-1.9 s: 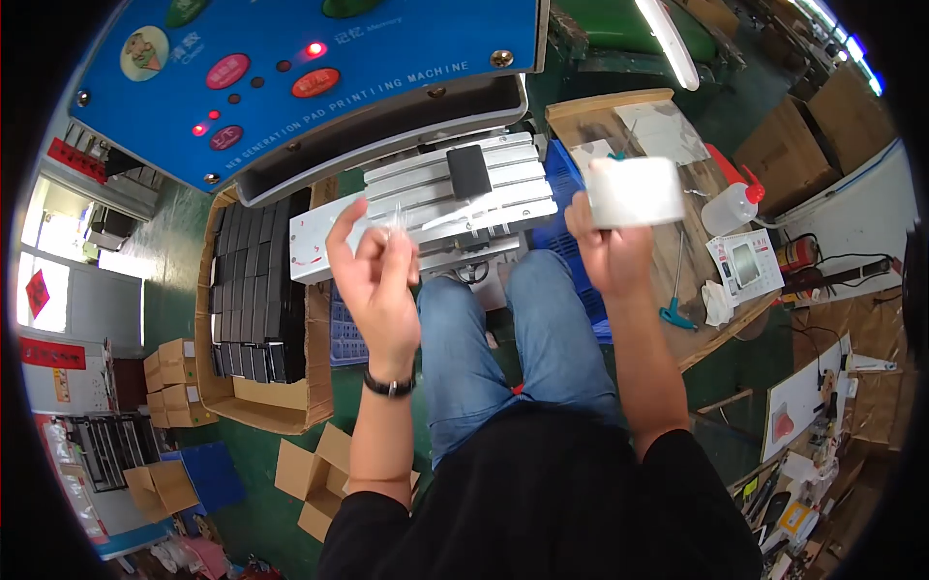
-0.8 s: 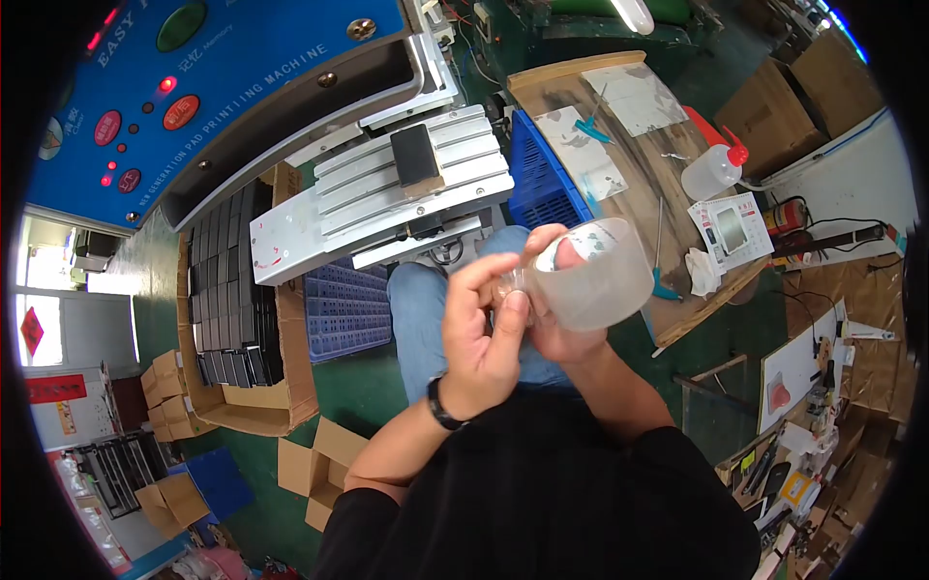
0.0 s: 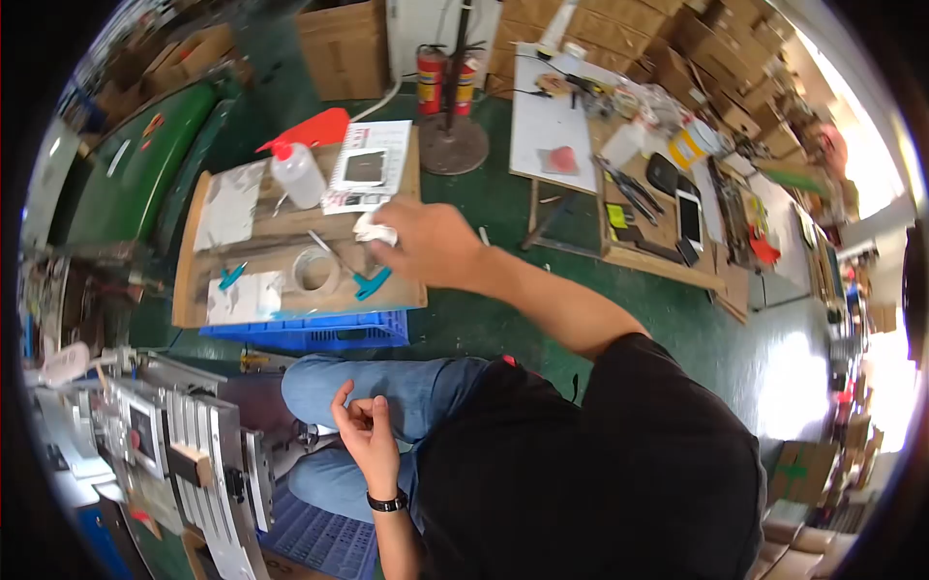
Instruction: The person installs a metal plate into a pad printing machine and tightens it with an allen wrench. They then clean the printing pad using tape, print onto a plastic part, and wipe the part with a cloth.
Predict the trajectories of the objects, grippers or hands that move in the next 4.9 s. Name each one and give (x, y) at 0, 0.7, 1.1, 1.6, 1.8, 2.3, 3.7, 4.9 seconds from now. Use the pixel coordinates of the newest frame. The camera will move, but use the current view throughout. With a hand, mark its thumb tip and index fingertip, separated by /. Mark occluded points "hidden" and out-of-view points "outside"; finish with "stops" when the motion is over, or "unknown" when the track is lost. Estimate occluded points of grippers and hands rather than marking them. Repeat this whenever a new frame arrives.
plain black plastic part: (183, 465) (183, 465) (183, 465) outside outside hidden hidden hidden
black plastic part with yellow label: hidden hidden hidden (210, 547) (213, 543) (193, 541) (195, 492) (195, 492)
white cloth: (374, 229) (374, 229) (374, 229) (374, 229) (374, 229) (374, 229) (374, 389) (425, 422)
left hand: (379, 402)/(354, 385) (383, 466)/(368, 452) (221, 543)/(188, 538) outside outside (260, 563)/(213, 561) (342, 449)/(311, 427) (419, 423)/(410, 407)
right hand: (386, 244)/(387, 219) (593, 232)/(610, 220) (440, 317)/(419, 276) (231, 532)/(201, 526) (241, 531)/(210, 524) (227, 513)/(201, 510) (360, 426)/(343, 410) (461, 415)/(443, 400)

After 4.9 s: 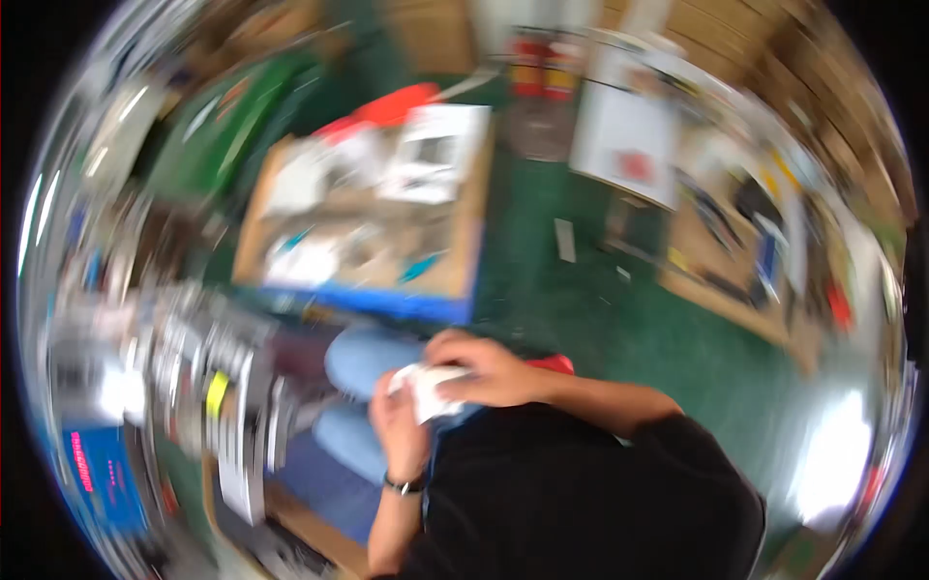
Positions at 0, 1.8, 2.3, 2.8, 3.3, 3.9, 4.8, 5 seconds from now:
black plastic part with yellow label: (219, 391) (219, 391) (219, 391) (200, 416) (256, 433) (282, 417) (294, 422) (276, 423)
white cloth: (430, 390) hidden (348, 434) (352, 428) (333, 402) (328, 387) (327, 390) (320, 390)

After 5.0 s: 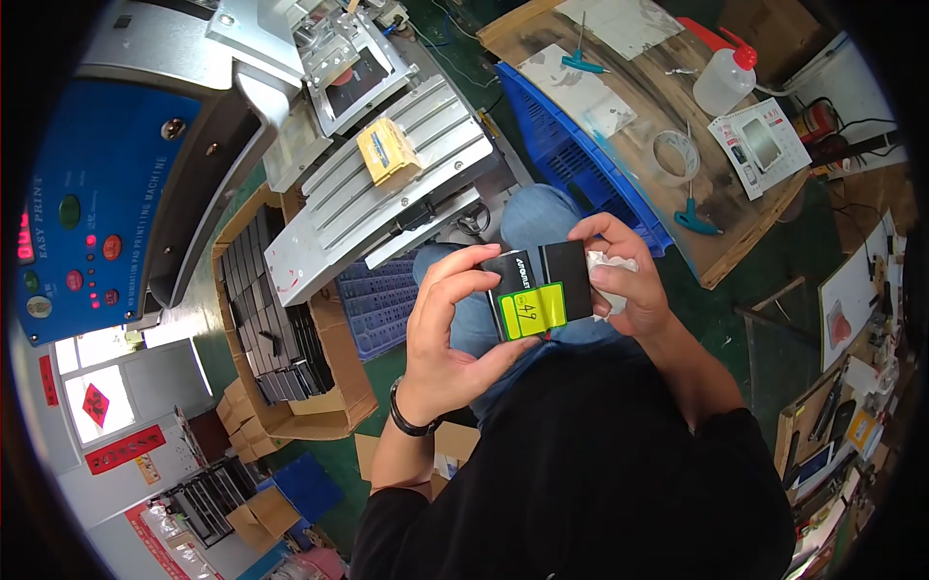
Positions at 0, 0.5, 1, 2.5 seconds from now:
black plastic part with yellow label: (540, 290) (391, 152) stops
white cloth: (608, 280) (519, 207) (536, 203) (531, 182)
left hand: (526, 339)/(499, 281) (398, 202)/(360, 161) (401, 196)/(369, 164) (420, 217)/(374, 176)
right hand: (595, 280)/(574, 240) (500, 189)/(455, 138) (515, 180)/(482, 140) (527, 174)/(515, 137)

